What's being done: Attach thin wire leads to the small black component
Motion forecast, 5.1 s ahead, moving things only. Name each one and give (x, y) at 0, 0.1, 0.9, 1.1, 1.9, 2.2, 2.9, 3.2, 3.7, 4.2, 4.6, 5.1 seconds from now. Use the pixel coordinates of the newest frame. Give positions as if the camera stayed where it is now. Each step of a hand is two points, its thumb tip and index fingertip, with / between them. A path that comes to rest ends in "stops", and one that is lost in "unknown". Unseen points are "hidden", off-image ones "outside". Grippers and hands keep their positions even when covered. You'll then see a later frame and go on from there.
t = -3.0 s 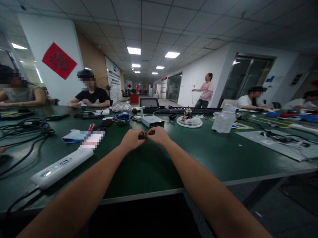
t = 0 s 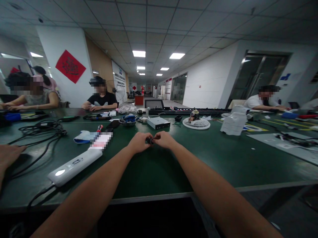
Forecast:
thin precision screwdriver: hidden hidden (158, 127) (158, 127) (158, 129) (157, 130) (161, 134) (175, 138) stops
left hand: (152, 145)/(153, 140) (152, 145)/(153, 139) (151, 138)/(147, 134) (151, 138)/(147, 134) (151, 140)/(148, 135) (150, 140)/(147, 136) (148, 142)/(146, 136) (147, 141)/(147, 137) (145, 141)/(147, 135) (149, 140)/(151, 136) stops
right hand: (152, 141)/(154, 141) (152, 141)/(154, 141) (161, 123)/(160, 122) (161, 123)/(160, 123) (160, 125)/(160, 127) (158, 126)/(158, 128) (161, 133)/(158, 129) (158, 139)/(158, 135) (158, 141)/(158, 140) (153, 139)/(156, 139) (153, 136)/(153, 135) (155, 137)/(154, 136)

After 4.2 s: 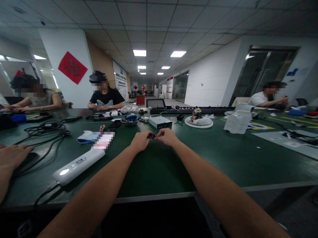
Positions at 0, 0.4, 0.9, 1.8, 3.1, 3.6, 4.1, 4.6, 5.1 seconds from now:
small black cylindrical component: (151, 136) (151, 136) (153, 137) (154, 136) (146, 144) (147, 144) (147, 144) (148, 143) (149, 142)
thin precision screwdriver: (177, 137) (177, 137) (177, 137) (177, 137) (170, 142) (163, 150) (162, 152) (161, 149) (161, 149)
left hand: (150, 139)/(153, 135) (151, 139)/(153, 135) (152, 141)/(155, 136) (150, 138)/(155, 135) (150, 143)/(145, 147) (149, 143)/(146, 146) (149, 142)/(146, 145) (147, 143)/(146, 144) (145, 142)/(148, 142)
right hand: (155, 139)/(157, 138) (155, 136)/(155, 134) (157, 136)/(156, 135) (154, 135)/(157, 137) (171, 129)/(167, 131) (164, 137)/(159, 139) stops

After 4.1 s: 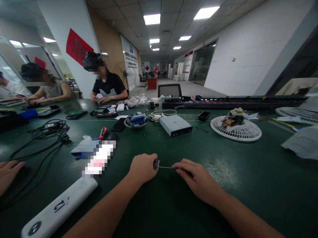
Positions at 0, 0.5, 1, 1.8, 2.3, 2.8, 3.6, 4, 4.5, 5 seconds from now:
small black cylindrical component: (156, 164) (158, 162) (158, 161) (158, 156) (161, 163) (172, 174) (170, 169) (170, 169) (169, 172) (169, 168)
thin precision screwdriver: (175, 168) (175, 164) (175, 163) (181, 161) (186, 156) (186, 159) (196, 155) (195, 161) (186, 166) (185, 162)
left hand: (159, 162)/(155, 165) (156, 164)/(155, 163) (153, 162)/(156, 161) (153, 156)/(157, 152) (160, 166)/(162, 160) (168, 174)/(174, 170) (168, 173)/(170, 167) (171, 176)/(172, 167) (174, 176)/(175, 166) (170, 172)/(172, 162)
right hand: (178, 168)/(170, 166) (178, 167)/(172, 166) (180, 166)/(173, 164) (183, 163)/(182, 164) (183, 161)/(187, 167) (176, 168)/(187, 172) (180, 166)/(194, 168) (180, 167)/(196, 172) (177, 171)/(188, 177) (178, 165)/(186, 173)

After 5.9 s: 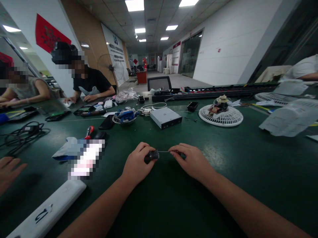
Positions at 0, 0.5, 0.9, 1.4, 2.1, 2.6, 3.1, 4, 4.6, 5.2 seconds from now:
small black cylindrical component: (152, 156) (153, 158) (152, 157) (153, 157) (151, 150) (158, 158) (161, 162) (164, 166) (153, 161) (148, 153)
thin precision screwdriver: (171, 151) (171, 159) (171, 158) (172, 159) (172, 153) (181, 148) (179, 149) (176, 154) (173, 149) (165, 151)
left hand: (154, 159)/(156, 152) (154, 160)/(157, 153) (153, 159)/(156, 153) (154, 159)/(157, 152) (154, 153)/(154, 145) (157, 163)/(161, 154) (157, 165)/(163, 158) (163, 171)/(168, 166) (154, 163)/(155, 162) (152, 154)/(148, 153)
right hand: (173, 153)/(169, 154) (171, 158)/(168, 159) (170, 159)/(167, 162) (171, 158)/(174, 164) (170, 162)/(178, 164) (169, 160)/(186, 161) (168, 160)/(184, 160) (167, 168)/(181, 165) (167, 156)/(176, 161) (167, 153)/(165, 153)

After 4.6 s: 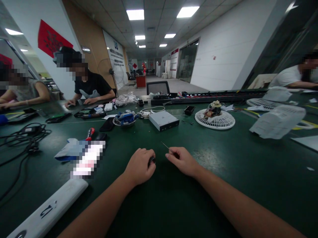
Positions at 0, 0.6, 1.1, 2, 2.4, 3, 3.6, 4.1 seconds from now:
small black cylindrical component: (152, 161) (147, 154) (148, 154) (148, 154) (149, 154) (147, 152) (149, 154) (151, 158)
thin precision screwdriver: (170, 150) (163, 152) (159, 156) (158, 156) (158, 155) (161, 147) (168, 140) (163, 142)
left hand: (153, 162)/(154, 162) (151, 155)/(147, 153) (148, 153)/(146, 156) (148, 153)/(146, 155) (148, 152)/(145, 154) (148, 152)/(146, 154) (150, 153)/(148, 156) (155, 158)/(152, 161)
right hand: (165, 156)/(174, 161) (165, 153)/(163, 154) (158, 157)/(161, 158) (157, 156)/(161, 160) (156, 154)/(159, 159) (156, 154)/(158, 150) (164, 140)/(164, 147) (158, 150)/(157, 148)

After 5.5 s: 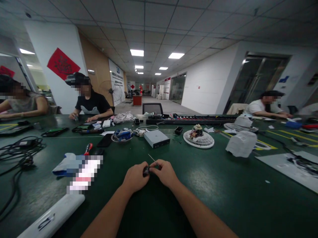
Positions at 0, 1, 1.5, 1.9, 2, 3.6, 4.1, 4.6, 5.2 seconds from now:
small black cylindrical component: (146, 171) (146, 173) (147, 173) (147, 172) (146, 172) (157, 164) (156, 164) (152, 168) (148, 173)
thin precision screwdriver: (155, 161) (157, 164) (156, 165) (156, 164) (155, 165) (158, 158) (161, 156) (158, 159) (155, 162)
left hand: (148, 174)/(147, 172) (149, 177)/(150, 172) (149, 177)/(148, 173) (149, 175)/(150, 171) (149, 175)/(149, 171) (160, 179)/(154, 175) unknown
right hand: (151, 169)/(150, 168) (151, 175)/(153, 173) (150, 177)/(154, 175) (150, 172)/(154, 175) (150, 171)/(155, 174) (150, 168)/(152, 162) (151, 163)/(154, 161) unknown

